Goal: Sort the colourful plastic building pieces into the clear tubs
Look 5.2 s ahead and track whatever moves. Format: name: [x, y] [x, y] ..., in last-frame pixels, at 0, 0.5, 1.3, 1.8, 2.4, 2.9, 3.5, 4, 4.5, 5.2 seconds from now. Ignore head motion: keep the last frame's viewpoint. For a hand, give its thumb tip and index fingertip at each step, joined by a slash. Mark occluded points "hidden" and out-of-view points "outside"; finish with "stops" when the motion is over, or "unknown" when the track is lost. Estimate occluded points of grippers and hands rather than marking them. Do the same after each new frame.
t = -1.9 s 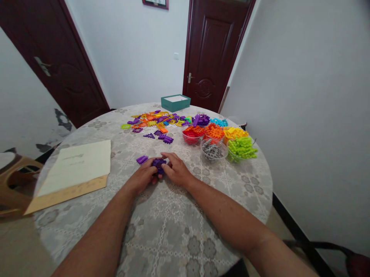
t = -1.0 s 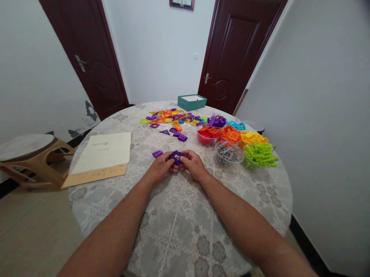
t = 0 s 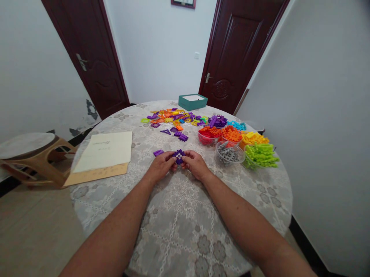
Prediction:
purple square building piece: [179, 156] [204, 119] [221, 114] hidden hidden hidden hidden hidden hidden hidden
small purple building piece: [157, 152] [157, 152] [157, 152] [157, 152] [163, 156] [172, 152] [170, 155] [175, 153] [176, 156] [178, 155]
small purple building piece: [159, 154] [159, 154] [159, 154] [159, 154] hidden hidden [170, 161] [172, 162] [175, 166] [180, 165]
left hand: [178, 158]/[179, 155] [175, 156]/[176, 160] [174, 158]/[176, 159] [174, 158]/[176, 160] [167, 156]/[166, 149] [175, 164]/[178, 155] [175, 163]/[173, 151] [177, 165]/[178, 156] [176, 170]/[179, 159] [179, 170]/[182, 158]
right hand: [180, 158]/[181, 155] [207, 121]/[207, 117] [221, 114]/[224, 114] unknown

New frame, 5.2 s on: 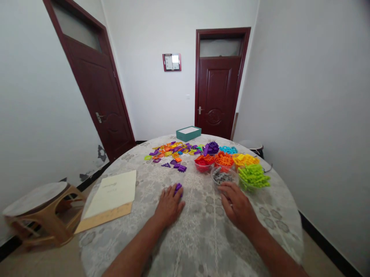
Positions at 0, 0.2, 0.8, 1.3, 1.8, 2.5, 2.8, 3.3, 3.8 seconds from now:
clear plastic tub: [224, 178] [224, 178] [224, 178] [218, 180] [176, 206] [190, 192] [202, 181] [210, 170] [211, 171]
bunch of grey building pieces: [224, 178] [224, 178] [222, 179] [211, 183] [167, 205] [181, 194] [183, 197] stops
left hand: [181, 202]/[183, 189] [188, 198]/[186, 187] [182, 197]/[188, 194] [180, 198]/[179, 189] [165, 179]/[171, 181] [169, 184]/[173, 182] [178, 190]/[177, 182] [190, 202]/[187, 184] [187, 199]/[184, 186]
right hand: [224, 196]/[218, 190] [238, 199]/[232, 190] [230, 190]/[228, 187] [224, 191]/[226, 192] [188, 196]/[192, 199] [203, 190]/[203, 190] [208, 187]/[209, 185] [214, 180]/[215, 179] [213, 180]/[214, 180]

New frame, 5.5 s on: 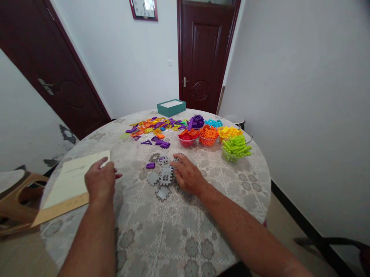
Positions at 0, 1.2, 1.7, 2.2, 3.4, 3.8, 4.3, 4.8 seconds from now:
clear plastic tub: [236, 150] [236, 150] [236, 150] [236, 150] [233, 150] [221, 154] [156, 174] [165, 158]
bunch of lime green building pieces: [237, 147] [237, 147] [237, 147] [237, 147] [234, 147] [221, 150] [158, 170] [166, 160]
right hand: [178, 172]/[170, 164] [178, 173]/[171, 169] [188, 162]/[182, 157] [236, 161]/[234, 155] [233, 158]/[233, 160] [225, 165]/[224, 168] [167, 173]/[167, 175] [178, 157]/[179, 159]

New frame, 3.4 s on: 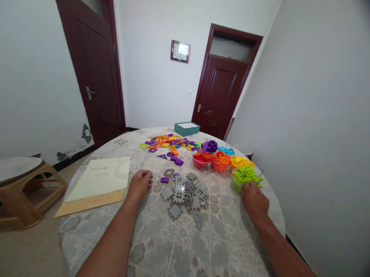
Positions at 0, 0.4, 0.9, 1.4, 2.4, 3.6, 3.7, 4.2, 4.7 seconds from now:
clear plastic tub: [245, 180] [235, 181] [176, 188] [184, 174] [198, 163] [265, 190] [265, 189] [268, 189] [268, 189]
bunch of lime green building pieces: [246, 177] [236, 178] [177, 185] [183, 177] stops
left hand: [153, 174]/[152, 175] [162, 173]/[161, 172] [162, 170]/[170, 170] [166, 172]/[169, 168] [182, 192]/[181, 180] [181, 188]/[181, 179] [178, 186]/[179, 179] [178, 186]/[179, 178] [181, 193]/[179, 189]
right hand: [244, 189]/[245, 190] [238, 194]/[237, 197] [187, 190]/[186, 191] [194, 176]/[194, 178] [209, 172]/[206, 174] [268, 195]/[264, 192] [270, 195]/[267, 190] [215, 175]/[212, 168] [205, 166]/[205, 165]

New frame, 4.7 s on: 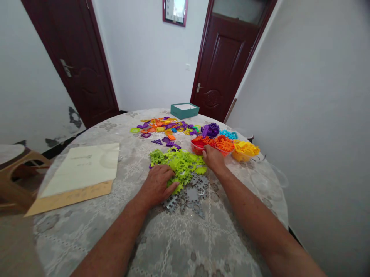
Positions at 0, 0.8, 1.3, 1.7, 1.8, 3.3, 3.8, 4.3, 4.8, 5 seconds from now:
clear plastic tub: [201, 146] [192, 145] [166, 152] [176, 148] [178, 147] [240, 173] [239, 175] hidden hidden hidden
bunch of red building pieces: [201, 144] [192, 143] [164, 153] [170, 167] [164, 164] stops
left hand: [177, 183]/[176, 179] [168, 169]/[162, 155] [144, 158]/[153, 152] unknown
right hand: [204, 152]/[205, 151] [198, 152]/[197, 154] [181, 160]/[178, 163] [186, 159]/[185, 161] [188, 158]/[187, 161] [247, 182]/[247, 179] [248, 186]/[248, 182] [231, 157]/[231, 157] [220, 153]/[224, 153] [222, 151]/[224, 152]

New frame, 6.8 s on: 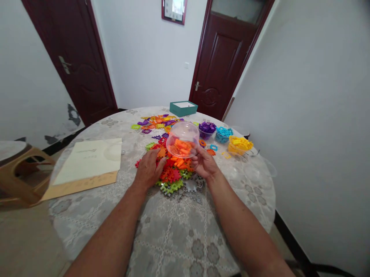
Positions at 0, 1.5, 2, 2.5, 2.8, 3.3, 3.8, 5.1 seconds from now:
clear plastic tub: [183, 140] [228, 143] [222, 144] [225, 145] [227, 145] [220, 143] [220, 146] [216, 149]
bunch of orange building pieces: [182, 152] [171, 148] stops
right hand: [196, 147]/[196, 147] [232, 162]/[232, 160] [229, 163]/[229, 162] [227, 162]/[227, 161] [227, 161]/[226, 160] [226, 159]/[224, 158] [229, 145]/[227, 147] [243, 149]/[242, 148]

